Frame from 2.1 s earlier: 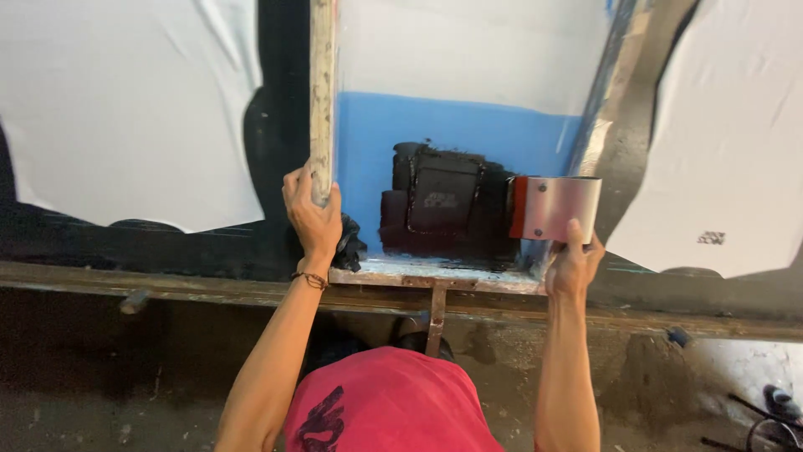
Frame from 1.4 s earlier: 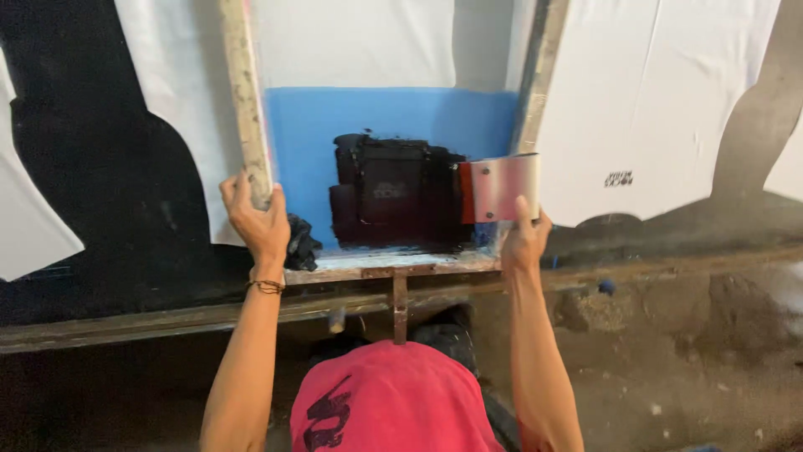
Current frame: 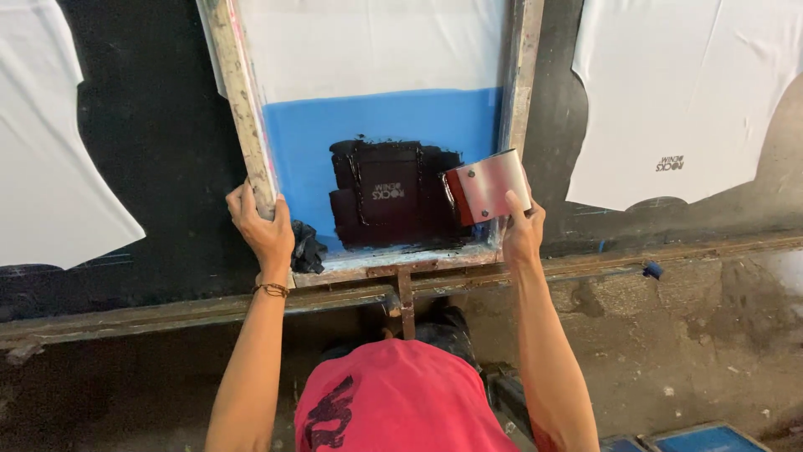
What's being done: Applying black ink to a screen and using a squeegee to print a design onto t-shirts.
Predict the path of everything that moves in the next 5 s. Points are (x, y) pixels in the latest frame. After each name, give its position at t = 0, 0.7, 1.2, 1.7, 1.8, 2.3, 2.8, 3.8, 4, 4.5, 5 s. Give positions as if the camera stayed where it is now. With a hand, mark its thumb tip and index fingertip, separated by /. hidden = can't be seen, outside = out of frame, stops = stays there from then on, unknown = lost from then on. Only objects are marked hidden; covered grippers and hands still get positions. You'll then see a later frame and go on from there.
metal squeegee with red blade: (488, 188) (490, 177) (487, 176) (392, 184) (388, 185) (390, 222) (394, 228) (392, 230) (389, 180) (391, 240) (464, 189)
left hand: (277, 194)/(256, 173) (273, 184)/(252, 160) (277, 186)/(254, 162) (372, 206)/(371, 175) (370, 204)/(369, 189) (372, 237)/(374, 224) (374, 248)/(378, 236) (372, 245)/(376, 233) (370, 196)/(372, 186) (373, 262)/(376, 243) (286, 192)/(242, 169)
right hand: (504, 185)/(501, 191) (506, 171)/(505, 175) (501, 165)/(501, 174) (411, 194)/(409, 186) (408, 192)/(401, 187) (415, 228)/(410, 221) (415, 242)/(409, 233) (416, 236)/(410, 229) (413, 189)/(407, 183) (414, 250)/(406, 242) (473, 200)/(476, 196)

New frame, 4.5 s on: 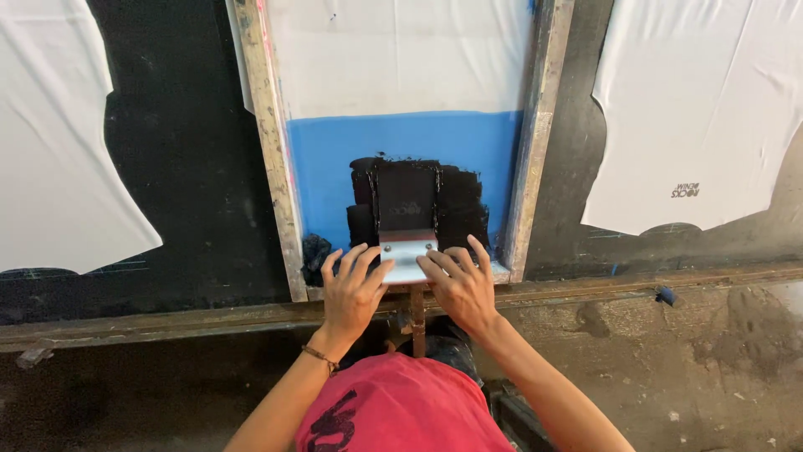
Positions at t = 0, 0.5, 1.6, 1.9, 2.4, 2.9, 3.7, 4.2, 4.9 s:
metal squeegee with red blade: (406, 257) (481, 209) (520, 198) (517, 210) (511, 200) (509, 201) (506, 208) stops
left hand: (387, 278)/(391, 260) (304, 206)/(263, 182) (298, 203)/(275, 183) (304, 205)/(282, 185) (297, 200)/(279, 184) (293, 201)/(279, 185) (292, 203)/(276, 180) (292, 205)/(275, 180) (302, 205)/(275, 186)
right hand: (429, 268)/(422, 260) (490, 221)/(493, 217) (533, 202)/(532, 204) (535, 217)/(532, 223) (529, 204)/(527, 208) (527, 206)/(525, 207) (525, 211)/(524, 211) (528, 207)/(523, 221) (531, 213)/(537, 218)

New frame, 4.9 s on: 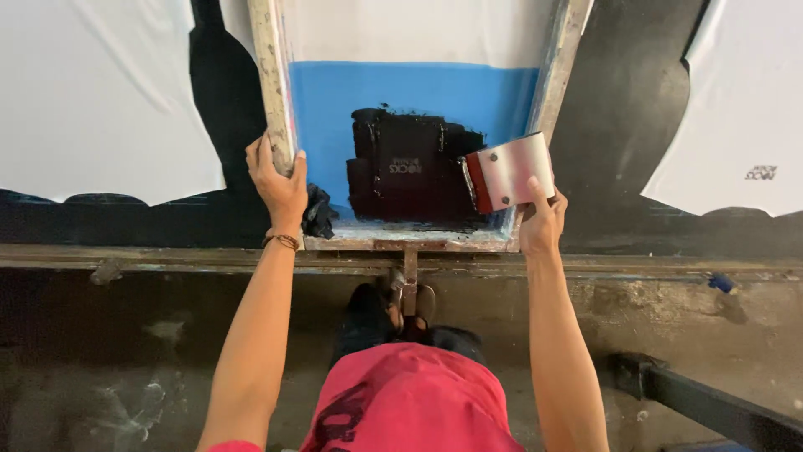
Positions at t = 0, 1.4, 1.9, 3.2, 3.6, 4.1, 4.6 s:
metal squeegee with red blade: (509, 173) (407, 161) (401, 199) (401, 204) (406, 149) (400, 212) (470, 177)
left hand: (301, 152)/(275, 129) (385, 179)/(384, 164) (382, 212)/(383, 200) (379, 224)/(381, 208) (383, 167)/(383, 154) (380, 228)/(381, 216) (316, 160)/(282, 134)
right hand: (536, 180)/(542, 187) (432, 172)/(426, 164) (431, 205)/(422, 203) (431, 221)/(416, 211) (434, 166)/(423, 155) (428, 233)/(415, 216) (478, 192)/(484, 184)

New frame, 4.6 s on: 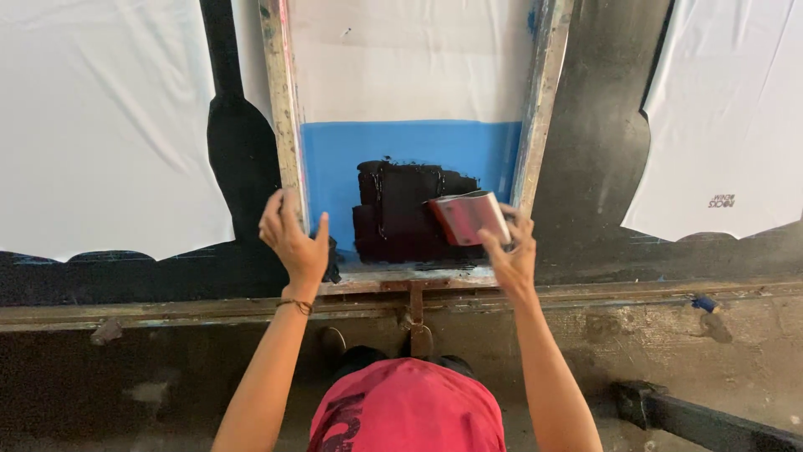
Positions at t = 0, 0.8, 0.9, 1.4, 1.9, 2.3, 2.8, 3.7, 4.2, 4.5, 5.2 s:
metal squeegee with red blade: (470, 218) (505, 207) (508, 210) (501, 215) (498, 211) (496, 212) (498, 212) (497, 214) (499, 216) (501, 215) (464, 223)
left hand: (326, 210)/(296, 187) (307, 203)/(287, 186) (309, 200)/(289, 184) (300, 204)/(280, 188) (298, 200)/(282, 184) (299, 203)/(283, 184) (302, 206)/(285, 184) (302, 206)/(284, 187) (300, 206)/(282, 184) (299, 207)/(281, 184) (335, 209)/(291, 183)
right hand: (479, 231)/(484, 224) (517, 216)/(516, 224) (517, 217)/(516, 227) (506, 223)/(510, 204) (503, 220)/(506, 202) (505, 220)/(505, 213) (506, 219)/(509, 201) (510, 215)/(521, 195) (516, 226)/(523, 198) (517, 215)/(522, 199) (465, 230)/(474, 224)

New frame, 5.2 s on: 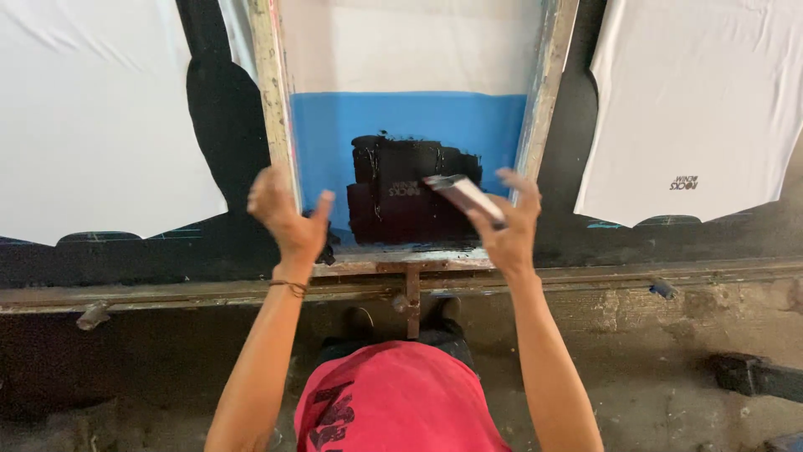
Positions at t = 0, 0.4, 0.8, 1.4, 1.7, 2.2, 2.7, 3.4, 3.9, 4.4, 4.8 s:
metal squeegee with red blade: (467, 200) (410, 184) (405, 237) (409, 225) (407, 210) (407, 222) (460, 207) (511, 184) (516, 187) stops
left hand: (333, 183)/(287, 155) (381, 193)/(387, 189) (381, 245)/(386, 239) (385, 241)/(389, 228) (386, 220)/(384, 211) (385, 238)/(386, 222) (334, 198)/(302, 171) (298, 185)/(284, 169) (299, 187)/(278, 165) stops
right hand: (468, 206)/(477, 200) (436, 197)/(428, 192) (439, 248)/(424, 238) (435, 243)/(425, 231) (442, 215)/(427, 211) (440, 236)/(423, 223) (471, 225)/(480, 221) (524, 191)/(523, 203) (530, 191)/(533, 205) (534, 195)/(534, 205) (534, 187)/(534, 203)

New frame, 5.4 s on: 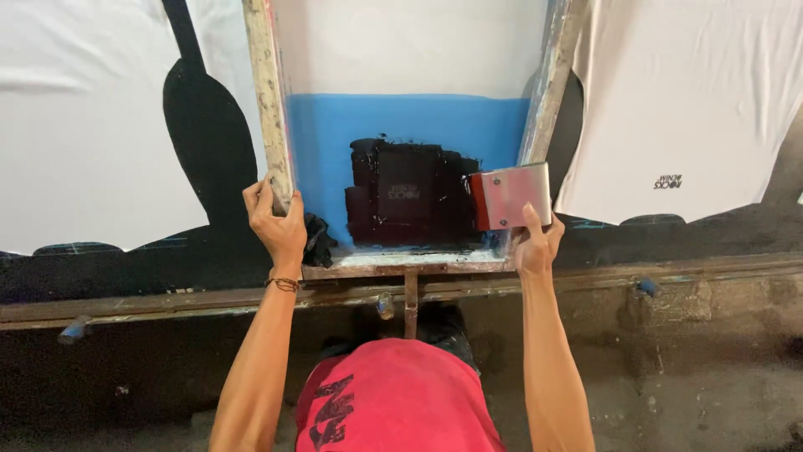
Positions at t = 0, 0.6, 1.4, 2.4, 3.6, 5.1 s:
metal squeegee with red blade: (511, 197) (505, 197) (503, 197) (407, 185) (406, 218) (441, 217)
left hand: (294, 191)/(273, 167) (295, 192)/(274, 169) (296, 193)/(274, 170) (388, 196)/(386, 189) (388, 232)/(387, 223) (338, 205)/(317, 181)
right hand: (527, 198)/(526, 214) (522, 195)/(519, 207) (521, 196)/(516, 209) (436, 201)/(429, 189) (441, 236)/(427, 223) (456, 234)/(462, 229)

